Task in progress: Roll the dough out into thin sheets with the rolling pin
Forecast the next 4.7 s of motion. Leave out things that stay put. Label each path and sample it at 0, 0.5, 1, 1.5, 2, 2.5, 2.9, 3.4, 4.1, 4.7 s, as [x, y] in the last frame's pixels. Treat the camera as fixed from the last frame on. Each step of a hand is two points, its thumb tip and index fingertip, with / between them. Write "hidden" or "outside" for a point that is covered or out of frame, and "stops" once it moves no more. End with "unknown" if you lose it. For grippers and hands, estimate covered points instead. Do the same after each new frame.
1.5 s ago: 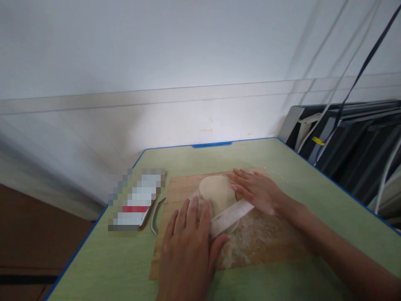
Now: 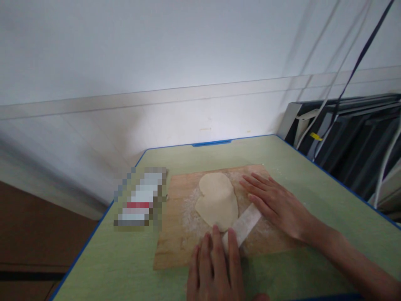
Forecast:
floured wooden rolling pin: [243, 227] [229, 208] [236, 220] [226, 207] [241, 224] [226, 203] [227, 209] [223, 202] [224, 207] [227, 206]
left hand: [251, 279]/[228, 231] [215, 227]/[208, 201] [221, 247]/[213, 210] [212, 218]/[202, 194] [240, 264]/[221, 220] [220, 215]/[209, 188] [218, 212]/[208, 186] [214, 182]/[205, 163] [218, 194]/[216, 177] [224, 189]/[225, 175]
right hand: [251, 199]/[241, 183] [225, 177]/[221, 168] [244, 192]/[235, 181] [224, 176]/[223, 164] [248, 194]/[239, 180] [226, 175]/[223, 167] [234, 196]/[228, 181] [231, 185]/[222, 177] [225, 186]/[218, 174] [226, 185]/[217, 171]

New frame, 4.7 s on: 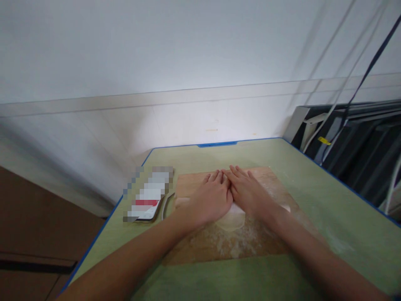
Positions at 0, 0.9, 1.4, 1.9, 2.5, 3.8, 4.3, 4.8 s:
floured wooden rolling pin: [233, 207] [234, 217] [234, 224] [233, 214] [234, 212] [236, 226] [237, 236] [237, 240]
left hand: [230, 190]/[232, 175] [233, 203]/[236, 183] [236, 207]/[241, 185] [233, 201]/[239, 182] [232, 196]/[238, 176] [235, 212]/[244, 187] [235, 221]/[244, 192] [237, 226]/[240, 195]
right hand: [232, 185]/[224, 172] [235, 200]/[220, 178] [239, 203]/[219, 178] [236, 200]/[219, 178] [236, 196]/[221, 174] [239, 206]/[225, 182] [241, 214]/[223, 188] [242, 222]/[217, 195]

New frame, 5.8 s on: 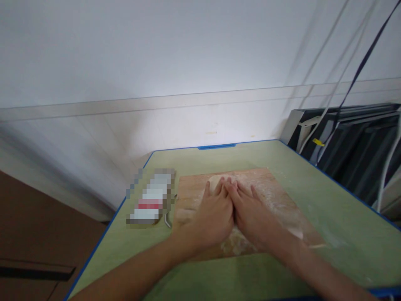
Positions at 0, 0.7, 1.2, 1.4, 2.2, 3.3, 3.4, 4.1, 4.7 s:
floured wooden rolling pin: [236, 224] [237, 235] [238, 243] [234, 217] [238, 236] [244, 250] [239, 239] [232, 214] [239, 223]
left hand: [234, 208]/[239, 185] [238, 218]/[242, 189] [242, 227]/[244, 195] [233, 201]/[236, 182] [238, 221]/[242, 194] [220, 260]/[219, 234] [212, 254]/[212, 236] [214, 240]/[211, 217] [230, 254]/[216, 222]
right hand: [238, 207]/[224, 184] [239, 215]/[223, 190] [242, 224]/[219, 198] [238, 204]/[223, 182] [243, 223]/[222, 197] [277, 256]/[262, 236] [280, 239]/[259, 223] [223, 173]/[220, 166] [244, 185]/[237, 174]

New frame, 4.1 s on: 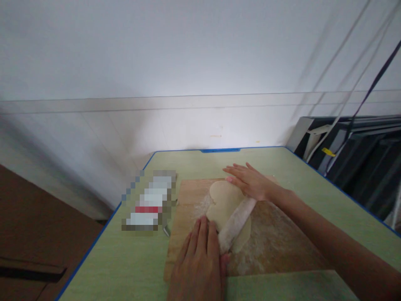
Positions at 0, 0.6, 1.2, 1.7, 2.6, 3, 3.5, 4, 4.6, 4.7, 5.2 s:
floured wooden rolling pin: [236, 224] [244, 234] [234, 223] [240, 226] [254, 241] [236, 219] [246, 238] [247, 241] [235, 216] [233, 216] [235, 226]
left hand: [215, 252]/[213, 226] [233, 270]/[219, 231] [233, 270]/[221, 231] [232, 274]/[226, 234] [250, 272]/[236, 233] [222, 235]/[213, 207] [247, 280]/[219, 231] [244, 282]/[225, 232] [232, 193]/[226, 183] [232, 186]/[225, 181] [231, 200]/[223, 180]
right hand: [227, 179]/[223, 171] [250, 192]/[241, 179] [218, 175]/[218, 164] [233, 180]/[226, 172] [264, 205]/[251, 189] [240, 182]/[235, 171] [251, 201]/[241, 185] [256, 207]/[246, 189] [256, 217]/[248, 198] [255, 221]/[247, 200] [254, 253]/[251, 207]

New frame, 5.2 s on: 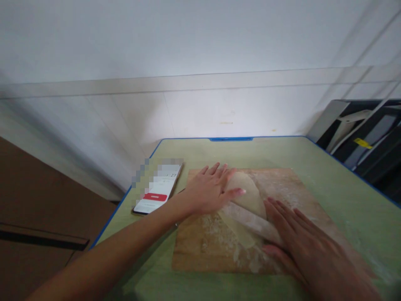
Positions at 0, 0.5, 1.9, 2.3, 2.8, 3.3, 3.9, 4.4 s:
floured wooden rolling pin: [247, 220] [242, 238] [240, 180] [242, 195] [241, 197] [243, 196] [239, 186] [239, 186]
left hand: [243, 193]/[234, 170] [232, 222]/[230, 188] [230, 165]/[224, 159] [231, 188]/[226, 168] [232, 189]/[227, 168] [232, 183]/[228, 166] [231, 174]/[227, 162] [232, 174]/[226, 161]
right hand: [268, 251]/[269, 202] [257, 288]/[269, 230] [252, 173]/[245, 168] [259, 194]/[254, 176] [260, 199]/[256, 180] [258, 195]/[253, 175] [257, 184]/[251, 172] [258, 186]/[253, 176]

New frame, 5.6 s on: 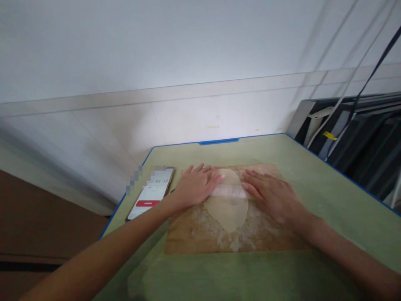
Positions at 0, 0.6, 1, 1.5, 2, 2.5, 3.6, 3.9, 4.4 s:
floured wooden rolling pin: [229, 191] [229, 195] [229, 194] [229, 190] [236, 201] [236, 187] [236, 187] [239, 194] [240, 194]
flattened pale dough: [227, 202] [227, 202] [227, 202] [227, 202] [234, 213] stops
wooden cutting board with metal handle: [237, 207] [237, 207] [237, 207] [240, 208] [244, 220] stops
left hand: [221, 178]/[219, 170] [220, 181]/[216, 168] [222, 173]/[215, 176] [220, 169]/[212, 176] [221, 180]/[216, 183] [220, 165]/[215, 172] [221, 172]/[219, 176] [224, 182]/[221, 183] [223, 183]/[221, 179]
right hand: [245, 188]/[243, 178] [245, 193]/[243, 177] [248, 199]/[244, 186] [247, 196]/[242, 184] [255, 210]/[250, 188] [245, 174]/[243, 179] [251, 172]/[246, 170] [255, 184]/[248, 174] [255, 185]/[242, 176]

